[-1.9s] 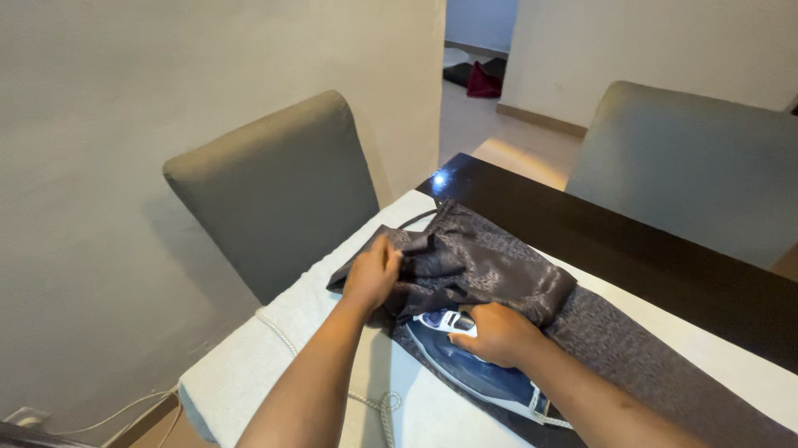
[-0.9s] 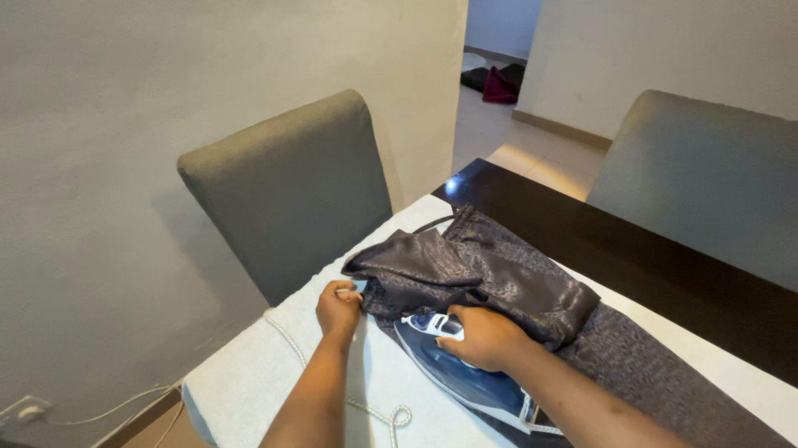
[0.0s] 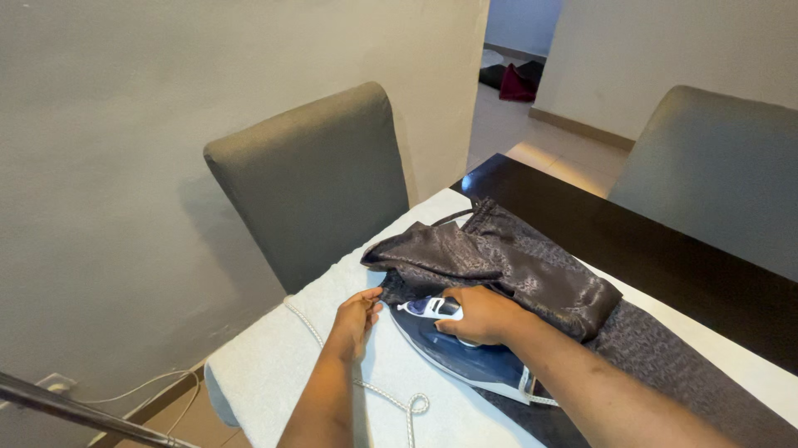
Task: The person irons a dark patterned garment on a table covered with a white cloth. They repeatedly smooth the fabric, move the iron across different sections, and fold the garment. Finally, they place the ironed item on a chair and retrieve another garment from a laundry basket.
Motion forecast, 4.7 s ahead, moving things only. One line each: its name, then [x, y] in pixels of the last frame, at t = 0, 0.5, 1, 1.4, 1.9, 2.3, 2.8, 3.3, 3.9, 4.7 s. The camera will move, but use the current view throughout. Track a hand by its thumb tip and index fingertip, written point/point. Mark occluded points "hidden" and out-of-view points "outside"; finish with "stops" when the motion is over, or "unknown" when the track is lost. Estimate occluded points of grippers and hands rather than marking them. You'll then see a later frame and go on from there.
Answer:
blue and white steam iron: [459, 345] [477, 360] [620, 445] outside outside [700, 433] [686, 395] [688, 379] [686, 378] [655, 340]
dark patterned drawstring trousers: [586, 317] [595, 333] [595, 333] [588, 358] [582, 356] [570, 362] [560, 345] [550, 340] [540, 345] [528, 328]
left hand: [369, 302]/[381, 291] [380, 307]/[384, 285] [460, 365]/[460, 339] [515, 374]/[526, 359] [494, 377]/[494, 370] [603, 314]/[591, 295] [553, 313]/[552, 301] [586, 280]/[607, 274] [625, 310]/[600, 305] [551, 253]/[547, 244]
right hand: [438, 328]/[446, 297] [453, 339]/[461, 312] [600, 420]/[597, 393] outside/[705, 446] [686, 422]/[710, 419] [690, 399]/[709, 380] [682, 373]/[697, 359] [679, 360]/[694, 340] [677, 362]/[684, 341] [648, 322]/[665, 306]

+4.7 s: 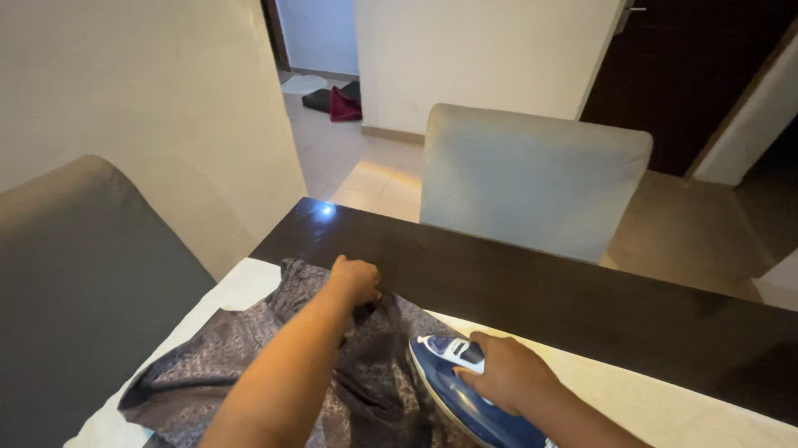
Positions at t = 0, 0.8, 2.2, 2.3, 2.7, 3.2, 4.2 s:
blue and white steam iron: [471, 392] [419, 342] [419, 354] [439, 368] [403, 336] [364, 308] outside
dark patterned drawstring trousers: [380, 386] [355, 372] [367, 387] [367, 384] [370, 382] [354, 376] [415, 416]
left hand: [376, 300]/[372, 289] [319, 314]/[275, 264] [302, 329]/[282, 282] [304, 327]/[282, 280] [307, 324]/[281, 281] [307, 325]/[280, 283] [378, 325]/[379, 297]
right hand: [459, 377]/[474, 344] [395, 322]/[408, 291] [393, 339]/[403, 296] [416, 357]/[422, 322] [376, 322]/[386, 297] [336, 287]/[352, 256] outside/[500, 404]

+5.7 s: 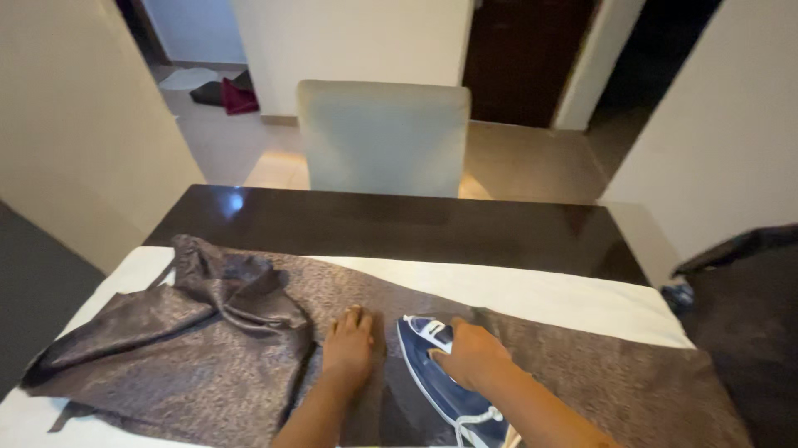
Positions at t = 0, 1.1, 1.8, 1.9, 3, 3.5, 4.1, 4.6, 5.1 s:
blue and white steam iron: [451, 380] [533, 401] [483, 337] [491, 347] outside outside outside outside outside
left hand: [371, 334]/[371, 311] [402, 364]/[398, 348] [387, 352]/[379, 343] [388, 353]/[381, 345] [458, 398]/[459, 389] [466, 439]/[467, 413] outside outside outside/[368, 431]
right hand: [434, 356]/[457, 332] [489, 361]/[487, 330] [455, 302]/[461, 278] [461, 308]/[468, 284] [714, 391]/[731, 371] [722, 405]/[744, 375] [459, 442]/[453, 399] [398, 439]/[401, 391] [510, 447]/[510, 395]

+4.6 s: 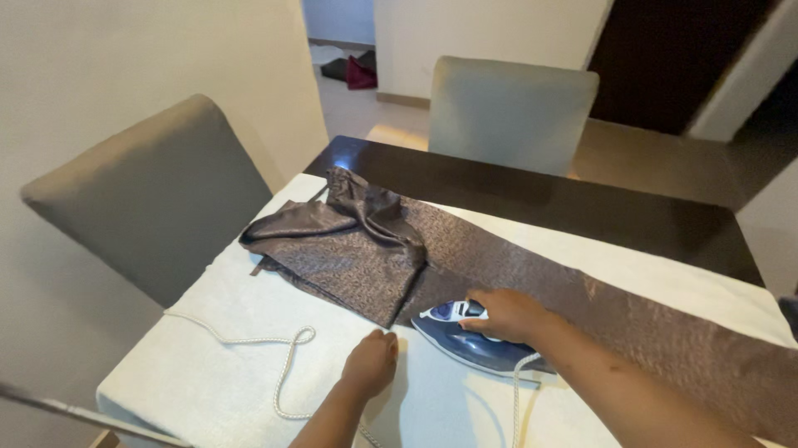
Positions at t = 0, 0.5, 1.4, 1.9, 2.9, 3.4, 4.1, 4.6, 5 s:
blue and white steam iron: [478, 337] [572, 367] [731, 424] [481, 362] [240, 271] [250, 287] stops
dark patterned drawstring trousers: [455, 274] [455, 274] [455, 274] [455, 274] [455, 274] [455, 274] [432, 248] [435, 238] [458, 242]
left hand: [393, 349]/[393, 348] [433, 366]/[435, 333] [494, 394]/[484, 393] [371, 398]/[369, 397] [275, 336]/[276, 329] [336, 295]/[332, 266] [343, 262]/[328, 255] [325, 193]/[326, 196] [528, 209]/[532, 163]
right hand: [463, 325]/[469, 300] [552, 357]/[561, 326] [698, 402]/[705, 363] [461, 343]/[469, 321] [268, 288]/[271, 277] [328, 260]/[319, 265] [337, 243]/[321, 238] [388, 234]/[378, 229] [587, 141]/[540, 170]

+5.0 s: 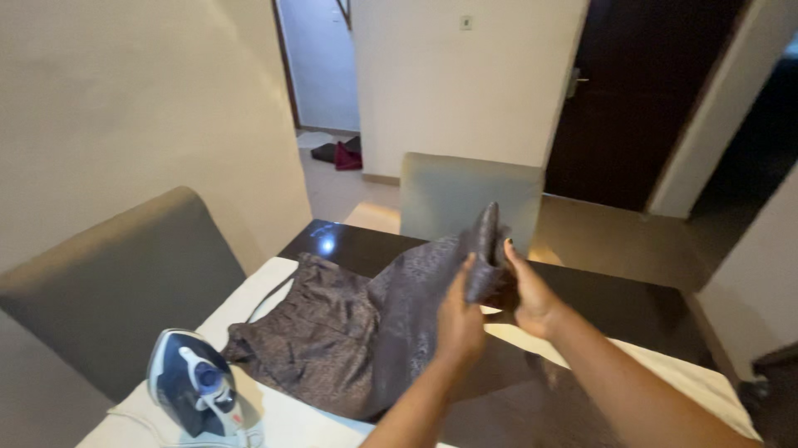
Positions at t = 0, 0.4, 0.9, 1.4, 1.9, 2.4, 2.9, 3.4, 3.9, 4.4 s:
blue and white steam iron: [194, 386] [194, 386] [194, 386] [194, 386] [194, 386] [194, 386] [194, 386] [194, 386] [218, 372] [405, 384]
dark patterned drawstring trousers: [405, 336] [451, 365] [457, 379] [459, 380] [453, 370] [465, 367] stops
left hand: [468, 302]/[469, 259] [596, 426]/[605, 373] outside/[594, 442] [564, 422]/[573, 397] [523, 378]/[532, 365] [580, 412]/[569, 370] [510, 421]/[508, 397] [342, 381]/[337, 388] [217, 402]/[222, 414] [354, 379]/[358, 393]
right hand: [508, 243]/[475, 266] [664, 335]/[658, 331] outside outside/[755, 436] outside/[750, 447] outside/[685, 424] outside/[638, 416] [351, 402]/[347, 396] [255, 378]/[251, 391] [409, 352]/[417, 361]

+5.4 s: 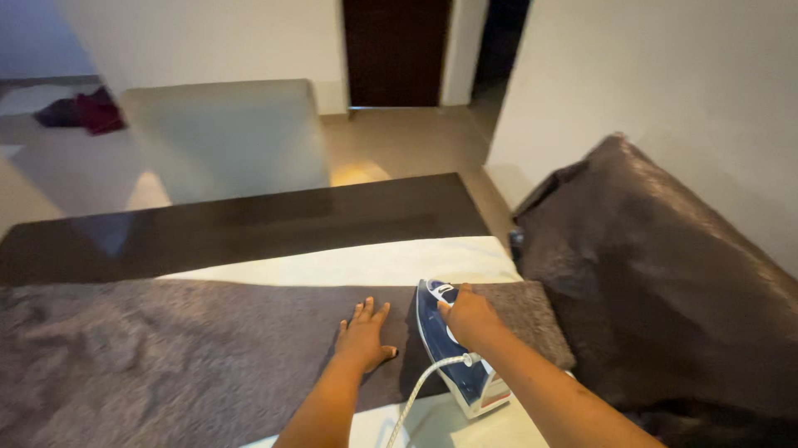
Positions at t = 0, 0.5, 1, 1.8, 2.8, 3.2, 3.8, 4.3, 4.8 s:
blue and white steam iron: [455, 346] [543, 348] [568, 347] [444, 356] outside [96, 446] [72, 447] outside [103, 442]
dark patterned drawstring trousers: [237, 355] [237, 355] [237, 355] [237, 355] [243, 331] [226, 322] [226, 317] [232, 312] [215, 320]
left hand: [395, 354]/[386, 301] [414, 366]/[407, 302] [412, 363]/[406, 299] [284, 403]/[268, 366] [30, 443]/outside [2, 418]/outside outside outside outside
right hand: [441, 303]/[467, 293] [531, 304]/[558, 297] [555, 304]/[581, 300] [428, 347]/[423, 330] [82, 447]/[108, 397] [47, 440]/[78, 399] [22, 445]/[53, 395] outside/[40, 404] [67, 434]/[100, 386]

